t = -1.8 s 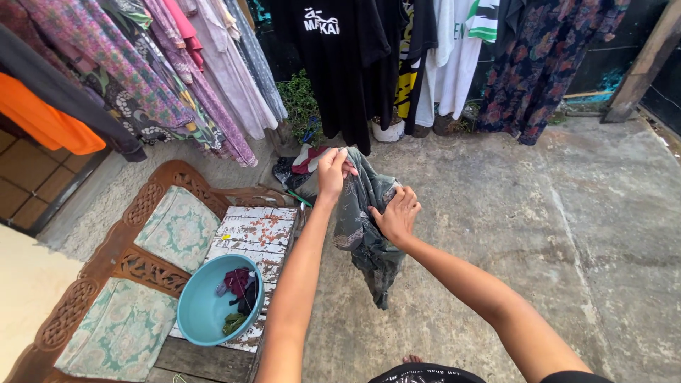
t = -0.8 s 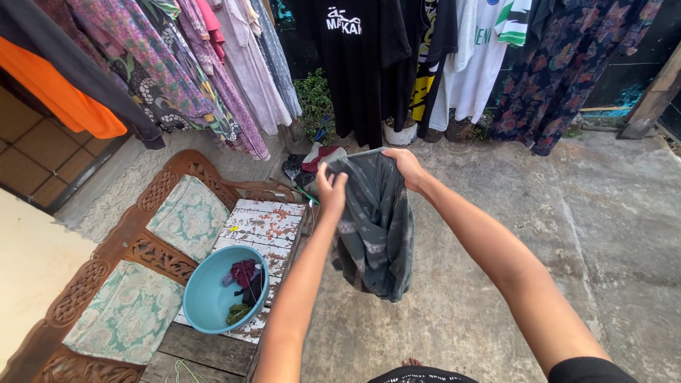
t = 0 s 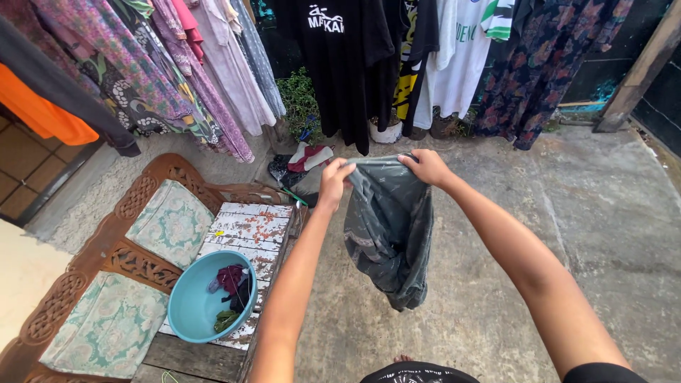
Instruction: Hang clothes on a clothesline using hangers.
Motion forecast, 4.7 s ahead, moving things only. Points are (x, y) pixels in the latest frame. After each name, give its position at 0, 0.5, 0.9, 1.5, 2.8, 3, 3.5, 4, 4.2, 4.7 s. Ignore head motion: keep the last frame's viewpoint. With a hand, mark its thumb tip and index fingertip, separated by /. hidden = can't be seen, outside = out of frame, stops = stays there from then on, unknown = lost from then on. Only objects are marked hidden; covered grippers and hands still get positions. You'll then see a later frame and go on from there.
gray-green patterned garment: (389, 227) (367, 240) (356, 234) (379, 258) (380, 207) (376, 209) (355, 244) (357, 234) (349, 222) (366, 214)
left hand: (353, 166)/(355, 167) (358, 150)/(359, 150) (331, 157)/(333, 157) (357, 207)/(339, 186) (347, 180)/(340, 170) (344, 156)/(344, 157) (341, 165)/(332, 155) (300, 223)/(287, 207) (279, 188)/(264, 175) (301, 179)/(323, 170)
right hand: (399, 159)/(412, 167) (363, 218)/(368, 212) (350, 241)/(360, 229) (362, 163)/(358, 171) (416, 109)/(410, 121) (398, 126)/(399, 124) (369, 174)/(375, 170) (388, 141)/(388, 136) (393, 131)/(390, 131) (400, 124)/(377, 114)

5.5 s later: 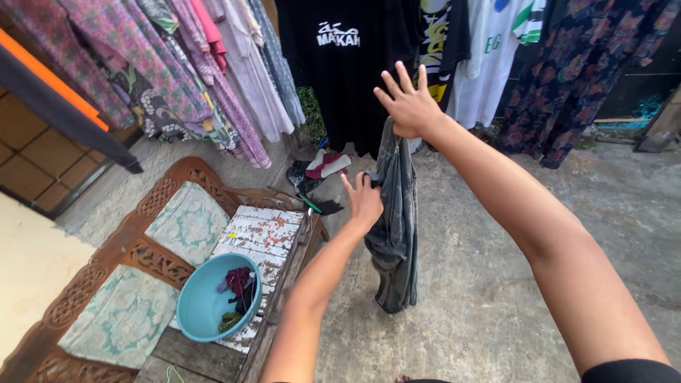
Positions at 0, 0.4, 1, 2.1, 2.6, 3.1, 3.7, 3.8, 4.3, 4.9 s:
gray-green patterned garment: (396, 223) (404, 218) (395, 213) (367, 223) (352, 221) (329, 215) (324, 220) (322, 223) (318, 212) (308, 168)
left hand: (380, 199)/(374, 192) (358, 156)/(356, 156) (371, 162)/(365, 164) (364, 161)/(364, 147) (359, 162)/(355, 147) (318, 172)/(317, 156) (308, 180)/(308, 158) (308, 182)/(306, 163) (296, 190)/(294, 178) (311, 129)/(312, 107)
right hand: (399, 123)/(378, 87) (443, 138)/(432, 104) (435, 135)/(425, 135) (371, 224)/(367, 223) (355, 235)/(348, 229) (338, 227)/(334, 220) (333, 224)/(337, 220) (335, 224)/(339, 222) (391, 133)/(382, 140) (337, 202)/(342, 201)

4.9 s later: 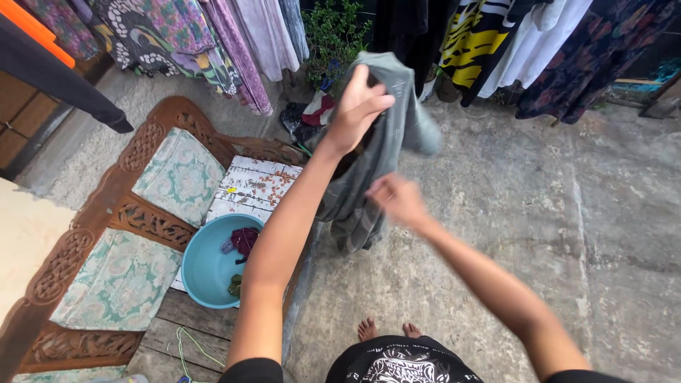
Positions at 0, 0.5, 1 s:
gray-green patterned garment: (375, 154) (358, 190) (373, 206)
left hand: (387, 104)/(388, 68) (374, 139)/(355, 114) (374, 167)/(357, 167)
right hand: (385, 185)/(387, 182) (363, 173)/(361, 178) (367, 128)/(367, 130)

